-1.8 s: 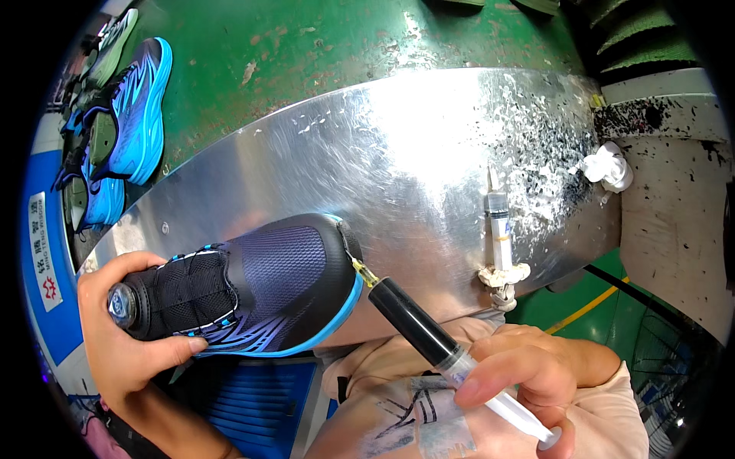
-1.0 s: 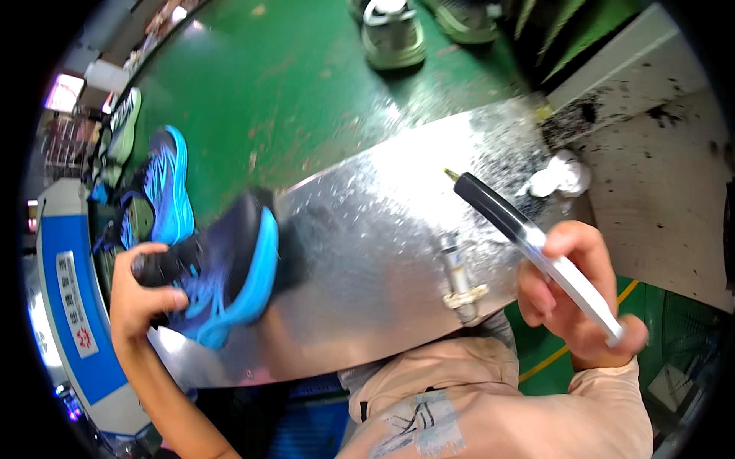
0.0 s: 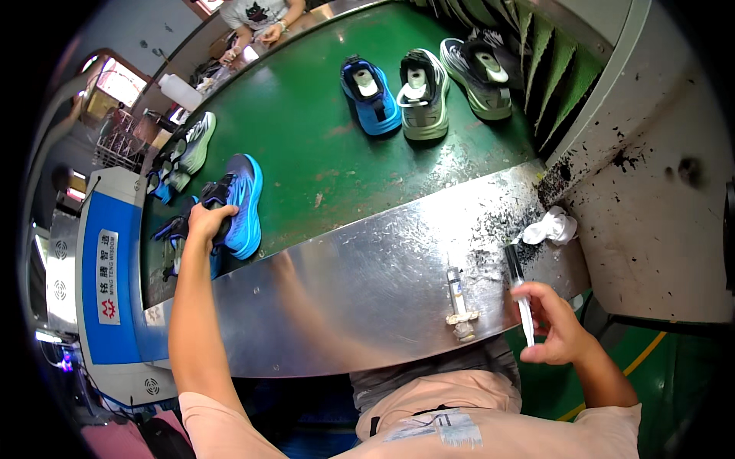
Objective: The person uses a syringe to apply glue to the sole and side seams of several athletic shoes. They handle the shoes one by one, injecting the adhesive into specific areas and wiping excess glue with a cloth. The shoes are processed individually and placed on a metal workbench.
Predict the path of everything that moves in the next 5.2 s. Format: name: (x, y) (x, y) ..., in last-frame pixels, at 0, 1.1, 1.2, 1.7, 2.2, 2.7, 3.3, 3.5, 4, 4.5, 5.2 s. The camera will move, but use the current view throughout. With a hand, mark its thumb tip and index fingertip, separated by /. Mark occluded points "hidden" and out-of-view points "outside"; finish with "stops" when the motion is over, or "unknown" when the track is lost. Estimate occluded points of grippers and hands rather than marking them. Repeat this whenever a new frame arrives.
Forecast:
blue and black athletic shoe: (235, 209) (313, 365) (313, 364) (317, 369) (317, 370) (316, 369) (314, 348) (312, 341) (291, 327) (298, 329) (301, 345)
syringe with black glue: (520, 293) (524, 304) (524, 310) (477, 343) (415, 378) (407, 388) (407, 350) (401, 335) (394, 351) (517, 241) (533, 242)
left hand: (231, 211)/(216, 206) (298, 395)/(261, 381) (298, 396)/(261, 381) (299, 399)/(265, 387) (296, 401)/(265, 389) (294, 401)/(262, 386) (284, 383)/(252, 341) (277, 388)/(240, 340) (253, 354)/(234, 306) (265, 367)/(235, 319) (279, 382)/(245, 345)
right hand: (517, 360)/(514, 294) (538, 352)/(520, 290) (556, 352)/(518, 296) unknown

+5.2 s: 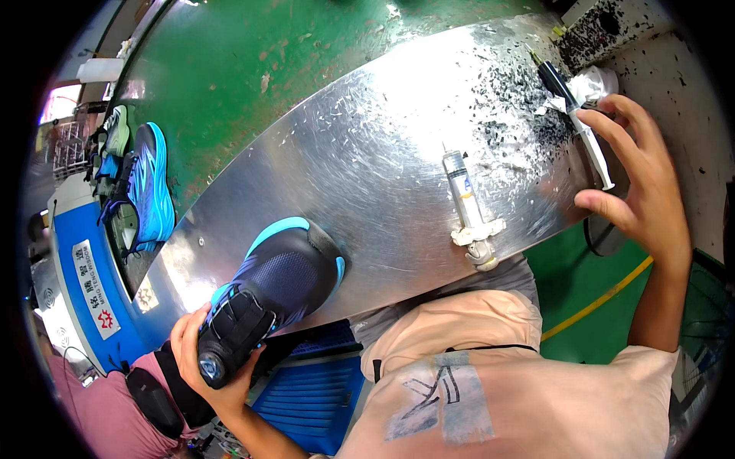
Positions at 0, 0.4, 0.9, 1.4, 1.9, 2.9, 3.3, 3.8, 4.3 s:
blue and black athletic shoe: (271, 289) (261, 279) (278, 292) (278, 312) (300, 295) (287, 301) (283, 306) (282, 312) (282, 302)
clear syringe with tape-wrapped grip: (467, 207) (463, 217) (525, 233) (367, 237) (203, 284) (245, 302) (282, 325) (336, 337) (405, 300)
left hand: (258, 344)/(203, 313) (245, 333)/(202, 292) (251, 349)/(233, 282) (338, 374)/(339, 366) (350, 396)/(345, 372) (332, 399)/(328, 374) (340, 389)/(342, 373) (336, 383)/(337, 377) (322, 359)/(323, 350)
right hand: (580, 207)/(593, 122) (477, 286)/(447, 238) (503, 320)/(499, 242) unknown

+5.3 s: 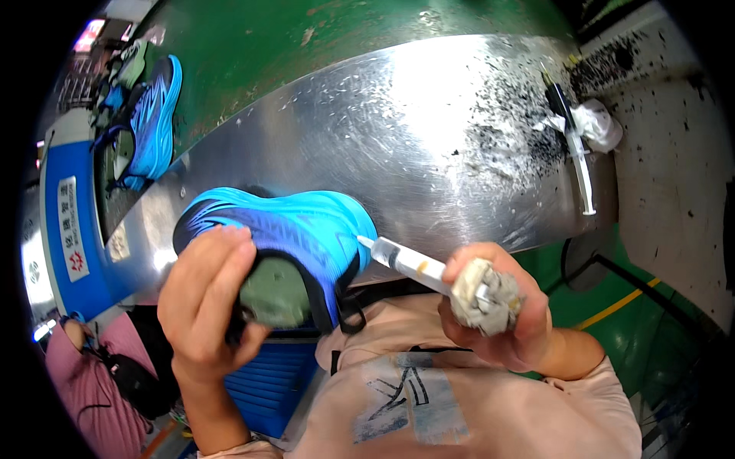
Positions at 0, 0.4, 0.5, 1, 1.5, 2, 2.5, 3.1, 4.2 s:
blue and black athletic shoe: (281, 250) (332, 242) (334, 241) (329, 261) (239, 298) (270, 310) (278, 312) (288, 308) (283, 287)
clear syringe with tape-wrapped grip: (431, 273) (459, 254) (460, 257) (402, 317) (222, 228) (248, 330) (387, 342) (469, 337) (597, 225)
left hand: (276, 298)/(247, 239) (299, 246)/(255, 186) (298, 234)/(256, 185) (278, 191)/(243, 179) (238, 322)/(226, 321) (276, 372)/(268, 374) (273, 362)/(256, 369) (283, 347)/(233, 357) (261, 330)/(208, 329)
right hand: (553, 301)/(428, 266) (554, 313)/(440, 254) (545, 330)/(442, 258) (444, 414)/(408, 303) (230, 144)/(218, 214) (187, 366)/(280, 311) outside/(417, 332) (626, 380)/(477, 323) (720, 265)/(610, 183)

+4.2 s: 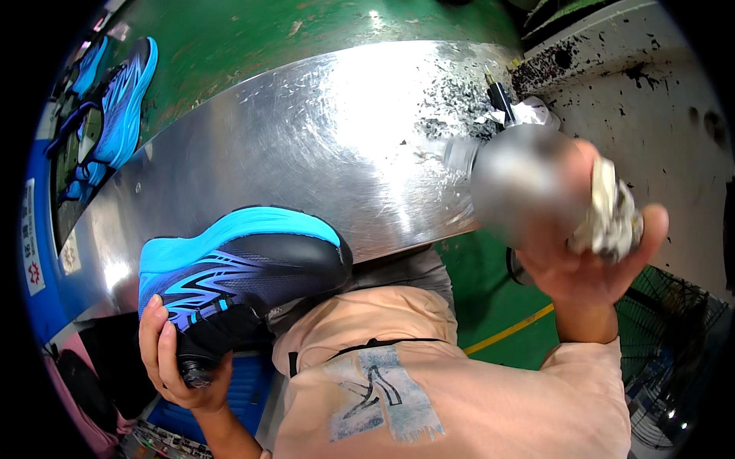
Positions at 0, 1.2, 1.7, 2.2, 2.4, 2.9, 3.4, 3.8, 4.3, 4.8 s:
blue and black athletic shoe: (239, 279) (237, 265) (234, 273) (235, 275) (234, 276) (234, 277) (229, 280) (227, 282) (190, 220) outside
clear syringe with tape-wrapped grip: (540, 189) (448, 169) (439, 228) (423, 256) (397, 284) (463, 210) (328, 166) (322, 172) (391, 158) (420, 179)
left hand: (218, 327)/(166, 324) (212, 321)/(152, 303) (214, 326)/(154, 315) (221, 330)/(157, 321) (215, 331)/(157, 321) (220, 333)/(157, 324) (215, 331)/(158, 329) (207, 331)/(155, 332) (159, 265)/(105, 241) outside
right hand: (666, 211)/(548, 150) (439, 246)/(438, 169) (586, 182)/(427, 222) (543, 341)/(417, 257) (471, 398)/(404, 301) (646, 213)/(456, 167) (316, 221)/(308, 148) (309, 220)/(306, 155) (365, 222)/(375, 131) (397, 255)/(407, 186)

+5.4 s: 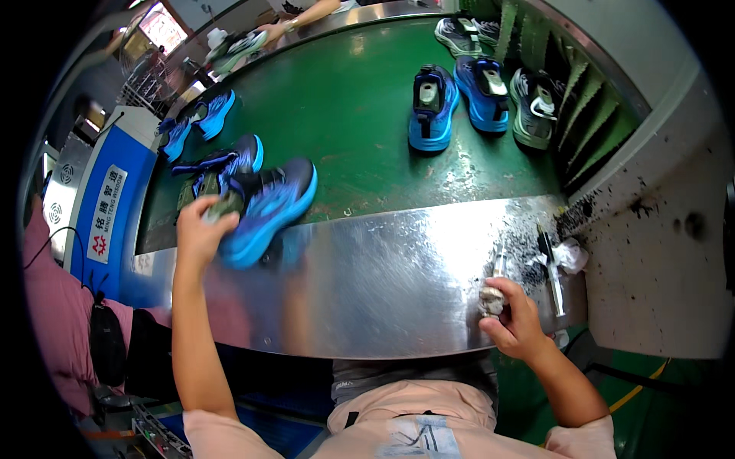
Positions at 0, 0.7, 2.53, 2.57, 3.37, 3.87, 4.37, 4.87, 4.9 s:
blue and black athletic shoe: (262, 211) (335, 279) (342, 340) (341, 340) (320, 345) (315, 345) (316, 349) (341, 343) (343, 342)
clear syringe with tape-wrapped grip: (495, 285) (503, 295) (233, 310) (236, 310) (328, 336) (365, 356) (413, 374) (439, 361) (439, 360)
left hand: (233, 223)/(223, 209) (318, 320)/(306, 237) (349, 412)/(354, 398) (349, 412)/(354, 398) (340, 407)/(347, 397) (338, 403)/(339, 397) (328, 398)/(330, 390) (338, 387)/(324, 356) (339, 383)/(323, 349)
right hand: (477, 327)/(488, 284) (492, 319)/(502, 284) (187, 271)/(251, 300) (190, 272)/(254, 301) (355, 339)/(340, 332) (429, 366)/(374, 356) (501, 374)/(421, 372) (514, 361)/(440, 361) (514, 360)/(441, 359)

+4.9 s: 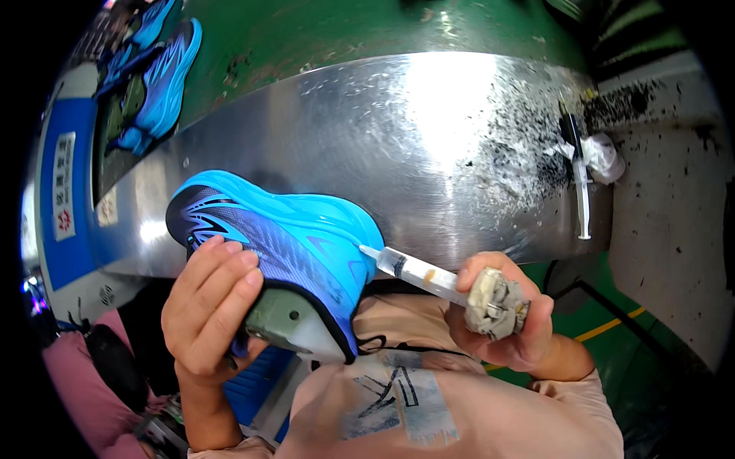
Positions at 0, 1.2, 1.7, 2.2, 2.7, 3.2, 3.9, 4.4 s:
blue and black athletic shoe: (279, 255) (367, 286) (223, 303) (256, 300) (265, 305) (272, 298) (221, 221) (167, 314)
clear syringe with tape-wrapped grip: (439, 281) (427, 340) (241, 201) (223, 321) (385, 355) (463, 355) (476, 224) (455, 198)
left hand: (282, 323)/(255, 268) (317, 206)/(280, 203) (233, 311)/(227, 309) (264, 354)/(249, 359) (251, 346)/(233, 357) (253, 334)/(210, 345) (188, 266)/(139, 207) (441, 207)/(493, 103)
right hand: (565, 301)/(440, 276) (479, 411)/(422, 315) (263, 116)/(227, 194) (202, 360)/(280, 299) (584, 436)/(433, 327) (599, 392)/(469, 329) (473, 268)/(473, 206) (569, 193)/(588, 161)

